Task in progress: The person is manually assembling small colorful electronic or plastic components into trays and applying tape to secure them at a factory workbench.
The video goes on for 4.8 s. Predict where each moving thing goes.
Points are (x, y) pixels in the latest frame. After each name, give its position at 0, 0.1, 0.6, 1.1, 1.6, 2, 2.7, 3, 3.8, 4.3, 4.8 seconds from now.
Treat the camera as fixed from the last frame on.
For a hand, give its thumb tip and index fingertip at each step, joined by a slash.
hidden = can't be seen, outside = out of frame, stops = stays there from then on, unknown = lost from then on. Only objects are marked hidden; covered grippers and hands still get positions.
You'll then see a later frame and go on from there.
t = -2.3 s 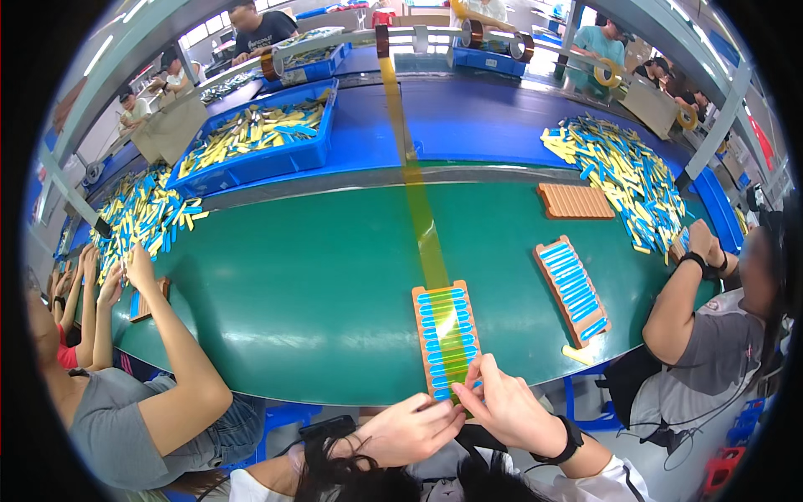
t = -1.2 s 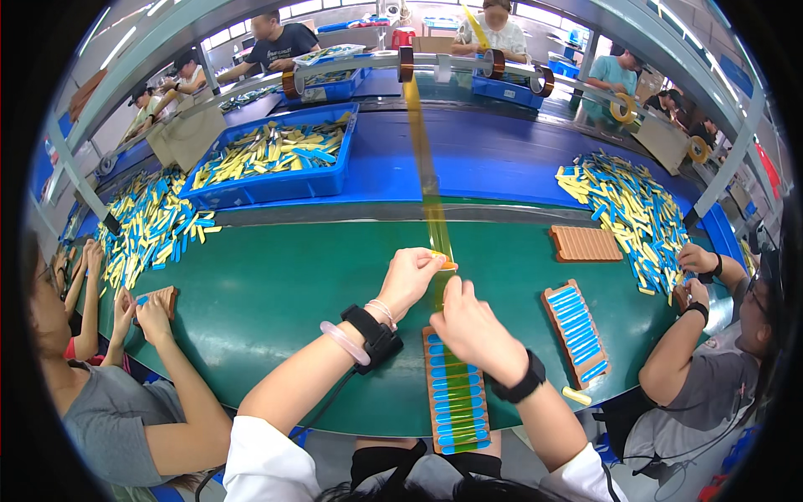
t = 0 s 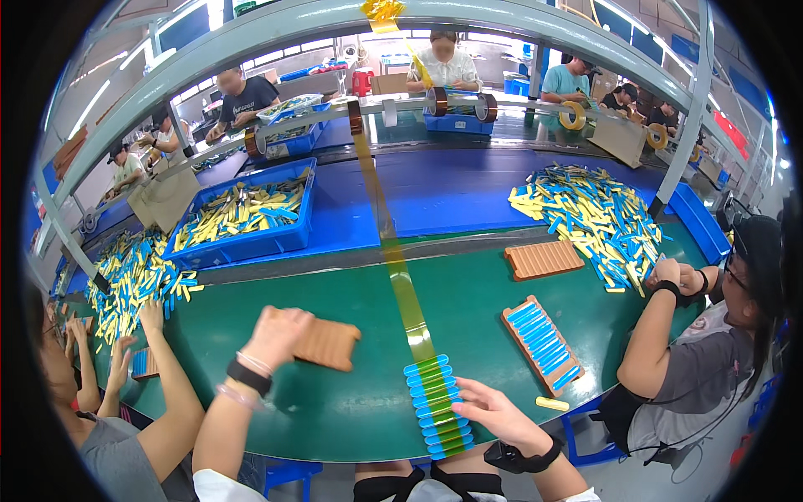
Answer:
orange grooved tray: (319, 341) (292, 320) (274, 307) stops
orange grooved tray: (542, 345) (542, 345) (542, 345) (542, 345) (542, 345) (542, 345) (539, 350) (496, 385) (420, 388) stops
amber tape strip with blue pieces: (432, 383) (424, 386) (404, 388) (375, 398) (371, 400) (369, 397) (369, 400) (365, 401) stops
small yellow and blue piece: (552, 404) (552, 404) (552, 404) (547, 409) (564, 379) (561, 377) (556, 382) hidden hidden hidden hidden
left hand: (292, 351)/(309, 320) (268, 342)/(276, 304) (390, 382)/(400, 367) (362, 387)/(372, 371) (354, 388)/(367, 375) (351, 387)/(364, 373) (348, 389)/(362, 373) (342, 387)/(357, 371) (333, 390)/(348, 374) stops
right hand: (455, 407)/(451, 379) (446, 411)/(440, 384) (454, 426)/(454, 391) (556, 422)/(560, 409) (578, 383)/(570, 370) (572, 393)/(572, 371) (565, 395)/(583, 348) (519, 438)/(543, 405) (450, 420)/(444, 397) (462, 394)/(446, 364) (475, 358)/(434, 341)

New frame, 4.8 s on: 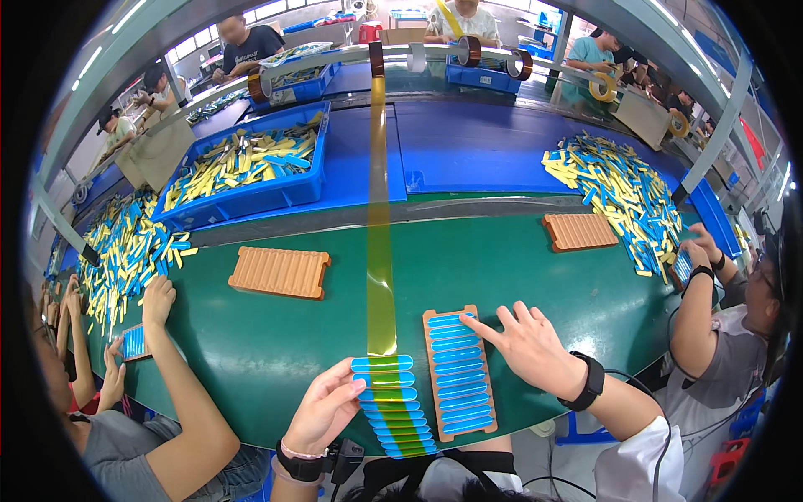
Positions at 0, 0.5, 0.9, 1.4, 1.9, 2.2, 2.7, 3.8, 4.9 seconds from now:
orange grooved tray: (459, 373) (459, 373) (459, 373) (457, 374) (438, 394) (453, 381) (461, 375) stops
amber tape strip with blue pieces: (388, 389) (419, 382) (458, 386) (460, 381) (472, 395) (459, 387) (458, 384) (456, 368) (456, 358)
left hand: (363, 381)/(377, 359) (411, 368)/(413, 371) (465, 442)/(460, 441) (448, 437)/(431, 405) (444, 461)/(418, 428) (453, 456)/(431, 416) (449, 451)/(449, 416) (443, 458)/(476, 436) (451, 459)/(482, 434)
right hand: (513, 335)/(471, 316) (426, 364)/(418, 366) (479, 434)/(472, 427) (484, 462)/(484, 451) (486, 463)/(486, 459) (489, 445)/(499, 431) (491, 436)/(510, 427) (506, 405)/(519, 386) (478, 413)/(493, 393)

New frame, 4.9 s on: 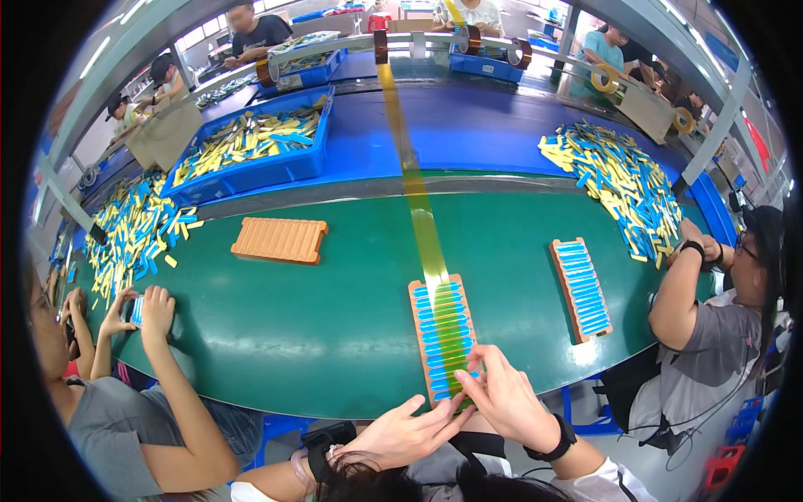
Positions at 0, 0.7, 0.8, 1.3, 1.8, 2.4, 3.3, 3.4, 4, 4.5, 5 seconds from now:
orange grooved tray: (444, 340) (444, 340) (444, 340) (444, 340) (444, 340) (444, 340) (503, 209) (526, 194) stops
orange grooved tray: (136, 311) (136, 311) (136, 311) (136, 311) (136, 311) (136, 311) (136, 311) (136, 311) (326, 318) (398, 321) (420, 345)
amber tape strip with blue pieces: (445, 329) (444, 330) (444, 331) (447, 326) (440, 315) (449, 319) (397, 334) (397, 334) (399, 333) (460, 351) (453, 364)
left hand: (434, 429)/(466, 403) (418, 414)/(443, 386) (416, 418)/(442, 389) (415, 283)/(396, 249) (429, 193)/(434, 199) (413, 192)/(424, 180) (321, 361)/(253, 315) (322, 375)/(253, 335) (355, 372)/(282, 330) (419, 391)/(365, 347) (416, 418)/(397, 383)
right hand: (461, 378)/(477, 359) (456, 383)/(473, 362) (454, 384)/(471, 363) (449, 384)/(469, 361) (431, 370)/(461, 343) (467, 252)/(484, 237) (482, 228)/(453, 184) (506, 206)/(479, 172) (396, 292)/(401, 299) (466, 344)/(466, 351) (461, 439)/(459, 432)

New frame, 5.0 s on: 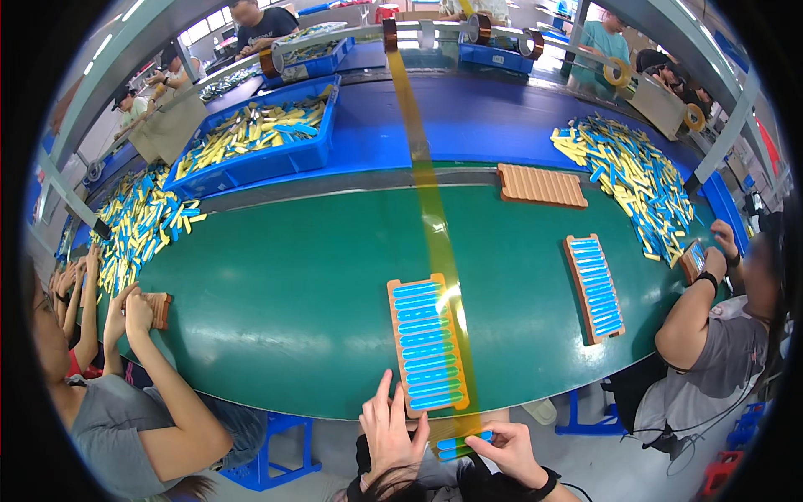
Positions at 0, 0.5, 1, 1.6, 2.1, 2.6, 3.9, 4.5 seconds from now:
orange grooved tray: (427, 345) (445, 364) stops
amber tape strip with blue pieces: (460, 364) (452, 367) (448, 365) (451, 360) (449, 348) (449, 343) (441, 329) (454, 339)
left hand: (421, 419)/(402, 384) (441, 445)/(420, 399) (429, 437)/(435, 411) (426, 441)/(464, 429) (422, 440)/(455, 425) (407, 431)/(437, 391) (411, 215)/(418, 217) (412, 192)/(428, 197)
right hand: (466, 442)/(465, 435) (474, 436)/(493, 423) (471, 432)/(496, 423) (506, 414)/(520, 408) (457, 414)/(484, 392) (455, 412)/(481, 396) (438, 397)/(463, 373) (458, 267)/(460, 242)

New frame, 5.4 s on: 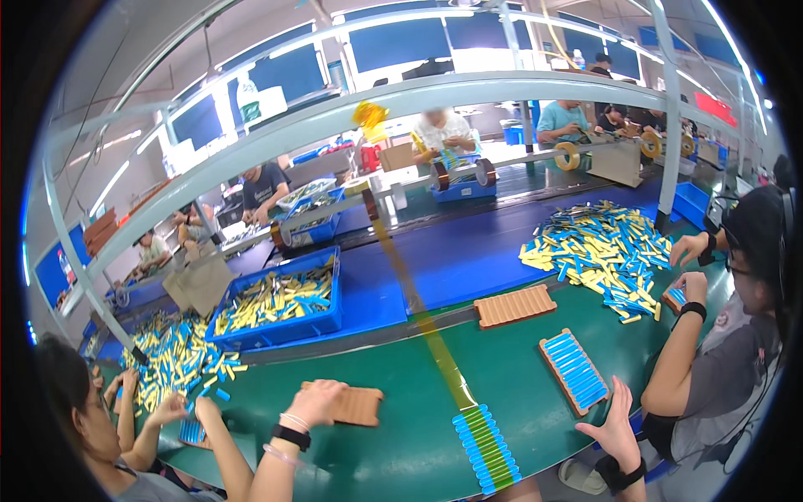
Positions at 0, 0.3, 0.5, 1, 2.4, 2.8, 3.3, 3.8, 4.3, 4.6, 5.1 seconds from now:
orange grooved tray: (346, 404) (300, 374) stops
orange grooved tray: (573, 371) (573, 371) (562, 384) (443, 439) (428, 438) (447, 462) (451, 456) stops
amber tape strip with blue pieces: (478, 433) (478, 433) (482, 427) (391, 450) (464, 460) (469, 465) (467, 464) (463, 459) (454, 447) (452, 444) (443, 431)
left hand: (329, 420)/(343, 388) (393, 410)/(379, 394) (473, 419)/(451, 407) (369, 430)/(381, 427) (442, 491)/(417, 469) outside/(434, 494) outside/(434, 489) outside outside/(467, 498) (435, 479)/(440, 470) (419, 349)/(427, 352)
right hand: (580, 428)/(617, 376) (573, 424)/(610, 369) (571, 431)/(604, 384) (455, 489)/(483, 441) outside outside/(500, 498) outside/(510, 495) outside/(509, 495) (476, 483)/(482, 467) (469, 483)/(475, 468) (455, 483)/(460, 463)

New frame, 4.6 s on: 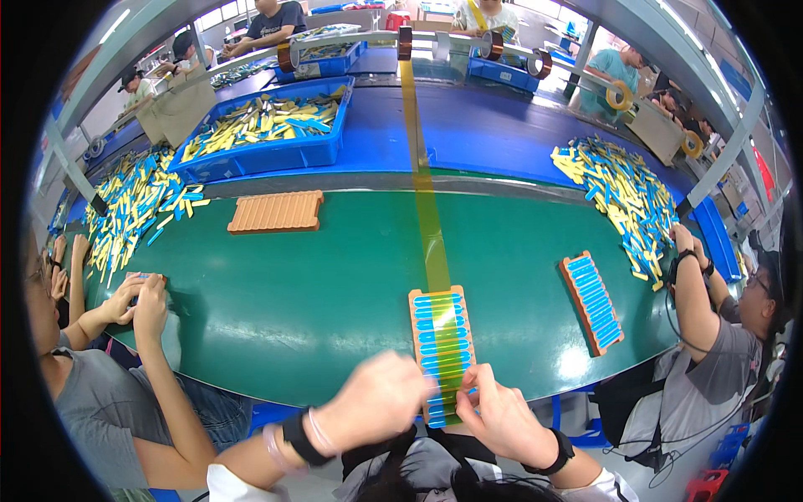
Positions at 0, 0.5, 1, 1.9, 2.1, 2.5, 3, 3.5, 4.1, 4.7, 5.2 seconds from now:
orange grooved tray: (443, 353) (443, 353) (443, 353) (449, 252) (529, 213) (573, 220) stops
orange grooved tray: (591, 302) (591, 302) (591, 302) (591, 302) (591, 302) (591, 302) (516, 337) (413, 282) (413, 282) (437, 341) (441, 347)
amber tape strip with blue pieces: (445, 339) (440, 320) (447, 329) (382, 331) (384, 335) (389, 338) (406, 334) (400, 330) (467, 378) (446, 370) (443, 366)
left hand: (424, 384)/(431, 373) (435, 208)/(440, 215) (435, 227)/(439, 229) (352, 275)/(385, 282) (368, 295)/(387, 294) (377, 299)/(390, 302) (379, 291)/(401, 297) (392, 300)/(388, 305) (456, 444)/(454, 439) (427, 417)/(405, 379) (430, 440)/(409, 392)
right hand: (460, 397)/(472, 379) (446, 394)/(458, 368) (439, 261)/(447, 241) (431, 274)/(408, 225) (503, 220)/(501, 193) (592, 349)/(625, 297) (509, 399)/(567, 348) (424, 319)/(422, 304) (476, 443)/(474, 439) (468, 433)/(473, 420) (466, 426)/(486, 419)

